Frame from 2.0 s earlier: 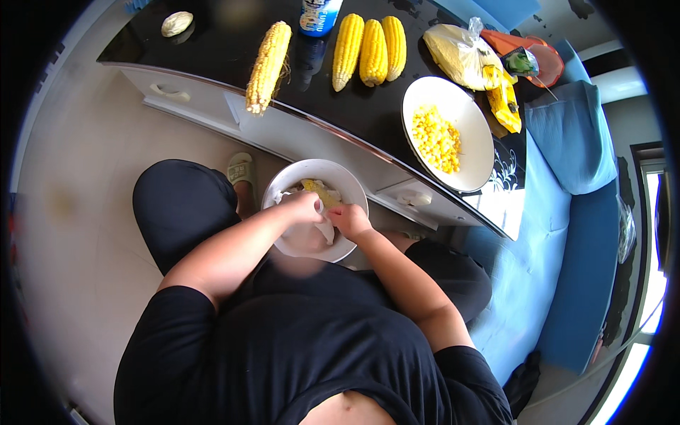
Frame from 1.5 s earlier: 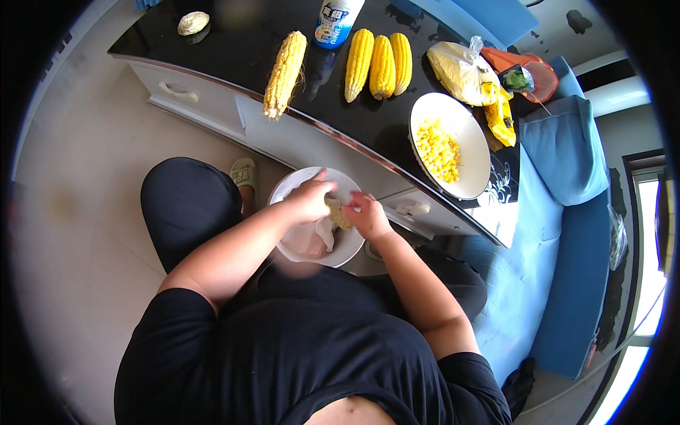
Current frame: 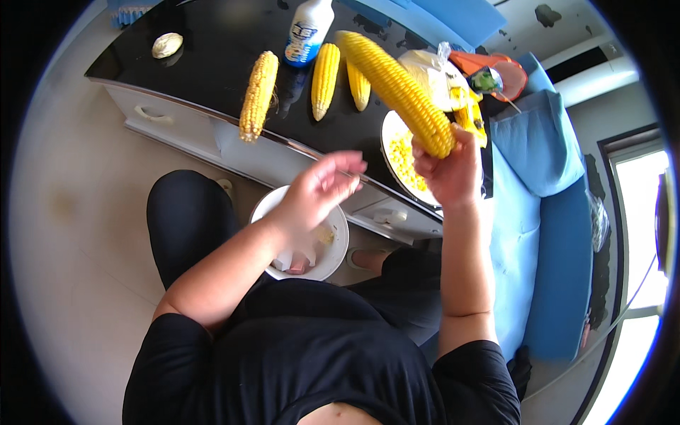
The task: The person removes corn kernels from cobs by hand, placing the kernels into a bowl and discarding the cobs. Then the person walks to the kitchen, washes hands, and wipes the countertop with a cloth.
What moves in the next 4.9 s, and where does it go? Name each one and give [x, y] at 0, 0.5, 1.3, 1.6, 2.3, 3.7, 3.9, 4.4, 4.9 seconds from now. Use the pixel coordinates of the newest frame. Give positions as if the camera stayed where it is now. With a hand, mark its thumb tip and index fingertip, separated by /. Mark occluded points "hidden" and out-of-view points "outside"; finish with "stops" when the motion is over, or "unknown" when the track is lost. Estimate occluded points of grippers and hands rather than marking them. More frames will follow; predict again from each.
yellow corn cob: [397, 92] [360, 129] [392, 105] [389, 109] stops
left hand: [351, 183]/[358, 161] [377, 125]/[380, 97] [402, 91]/[402, 86] [398, 95]/[401, 91] [388, 90]/[393, 89] [387, 88]/[395, 94] [388, 89]/[398, 97] [394, 94]/[400, 99] [405, 102]/[407, 98]
right hand: [452, 126]/[422, 121] [454, 164]/[420, 152] [460, 151]/[438, 133] [455, 149]/[436, 131] [450, 151]/[429, 132] [447, 153]/[434, 131] stops

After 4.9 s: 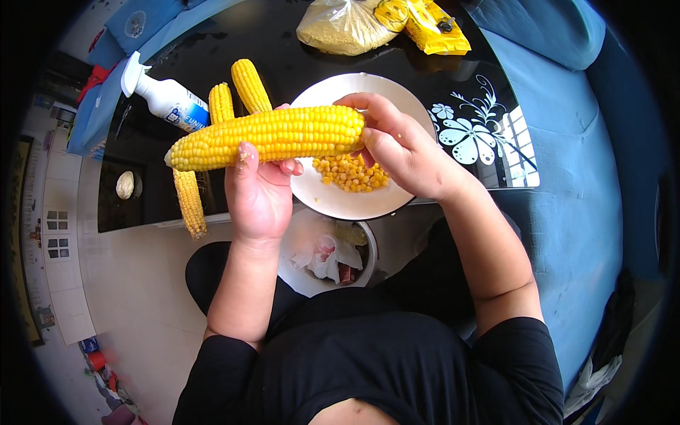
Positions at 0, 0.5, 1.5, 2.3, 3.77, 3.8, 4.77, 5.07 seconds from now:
left hand: [236, 142]/[262, 112] [228, 141]/[257, 114] [227, 140]/[258, 118] [236, 140]/[265, 118] [241, 149]/[266, 115] [241, 148]/[266, 115] [246, 152]/[258, 110] [256, 160]/[257, 109]
right hand: [371, 133]/[340, 107] [362, 128]/[335, 105] [360, 133]/[340, 108] [362, 140]/[346, 110] [372, 124]/[340, 100] [371, 125]/[339, 101] [379, 118]/[339, 99] [382, 124]/[341, 102]

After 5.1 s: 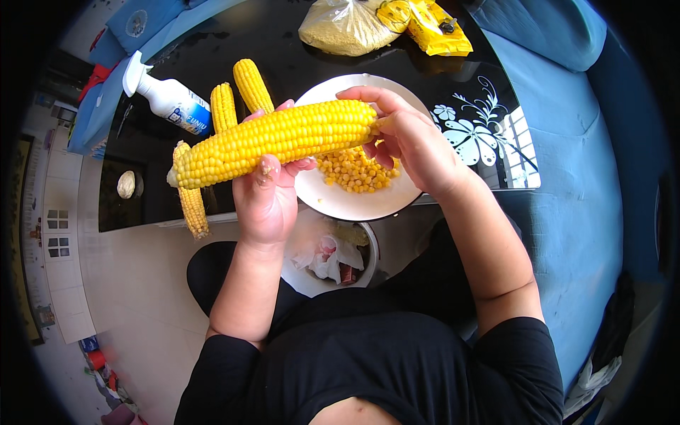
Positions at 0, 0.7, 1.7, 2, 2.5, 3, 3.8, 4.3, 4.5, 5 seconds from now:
left hand: [261, 158]/[262, 108] [243, 151]/[261, 111] [230, 139]/[263, 120] [228, 138]/[263, 119] [242, 141]/[265, 122] [248, 144]/[264, 119] [246, 141]/[269, 120] [244, 137]/[272, 123] [244, 137]/[271, 123] [257, 143]/[273, 123]
right hand: [387, 124]/[345, 102] [378, 116]/[343, 94] [368, 131]/[338, 105] [370, 126]/[339, 108] [355, 152]/[344, 108] [367, 155]/[349, 117] [367, 152]/[345, 115] [371, 139]/[340, 115] [376, 137]/[340, 114] [360, 143]/[345, 116]

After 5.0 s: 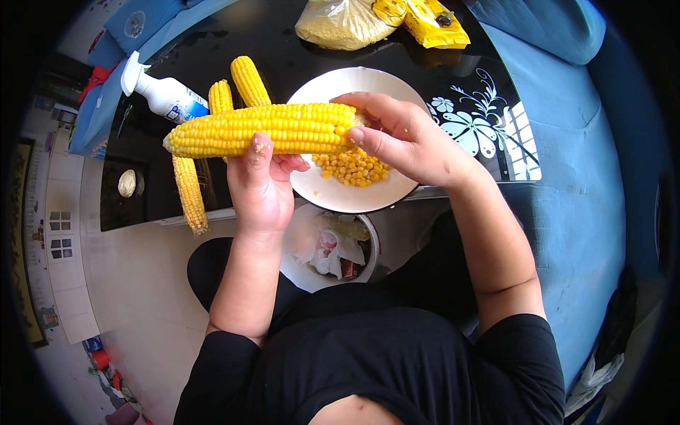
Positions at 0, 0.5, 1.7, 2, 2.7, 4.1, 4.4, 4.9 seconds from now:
yellow corn cob: [263, 130] [264, 129] [266, 132] [265, 134] [265, 147] [235, 114] [243, 123] [243, 123]
left hand: [252, 137]/[268, 117] [251, 136]/[266, 115] [260, 145]/[261, 106] [267, 149]/[262, 103] [305, 164]/[283, 99] [242, 92]/[221, 100] [238, 98]/[218, 94] [208, 171]/[206, 170]
right hand: [355, 135]/[341, 109] [367, 122]/[344, 104] [371, 118]/[345, 101] [361, 121]/[341, 96] [366, 142]/[354, 95] [391, 107]/[384, 86] [399, 113]/[390, 92] [388, 125]/[379, 111]

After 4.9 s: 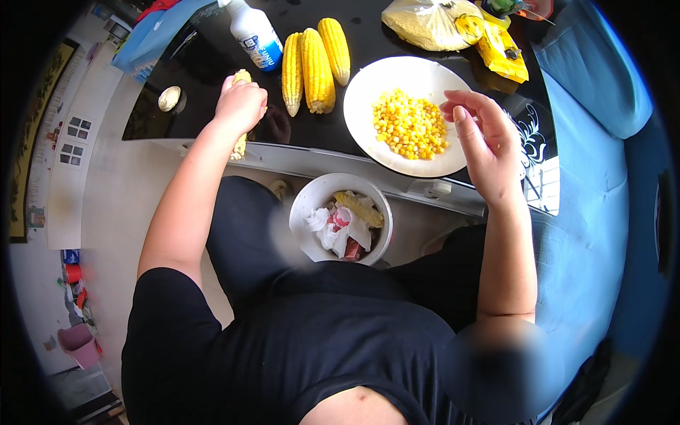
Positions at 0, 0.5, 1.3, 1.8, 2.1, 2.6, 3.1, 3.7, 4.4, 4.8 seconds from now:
left hand: [260, 108]/[258, 106] [269, 103]/[271, 97] [311, 116]/[308, 104] [311, 118]/[307, 116] [307, 95]/[301, 91] [316, 118]/[308, 118] [334, 79]/[332, 71] [323, 114]/[315, 110] [382, 124]/[383, 113] [355, 169]/[361, 136]
right hand: [455, 110]/[450, 98] [456, 112]/[451, 101] [457, 108]/[452, 96] [456, 110]/[451, 97] [470, 109]/[465, 95] [473, 128]/[468, 114] [491, 129]/[487, 113] [475, 135]/[470, 122] [502, 128]/[508, 100] [436, 142]/[450, 99]

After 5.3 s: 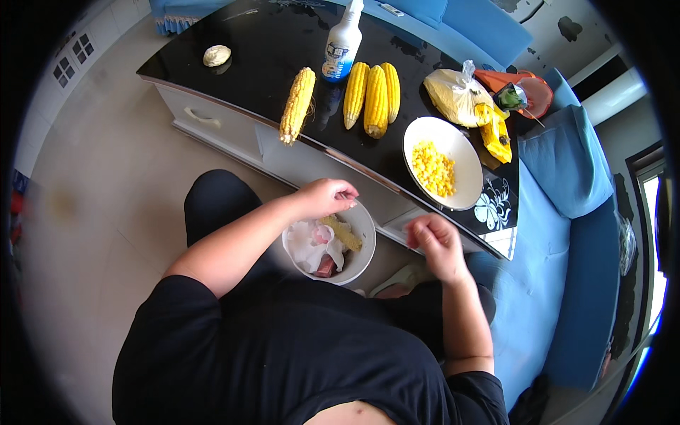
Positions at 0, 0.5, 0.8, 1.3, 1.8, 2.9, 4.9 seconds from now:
left hand: [350, 204]/[354, 196] [327, 224]/[327, 215] [331, 232]/[327, 223] [237, 247]/[237, 237] [38, 274]/[44, 271] unknown
right hand: [415, 227]/[407, 228] [352, 229]/[349, 231] [361, 237]/[356, 236] [371, 209]/[376, 227] [84, 127]/[85, 134] unknown

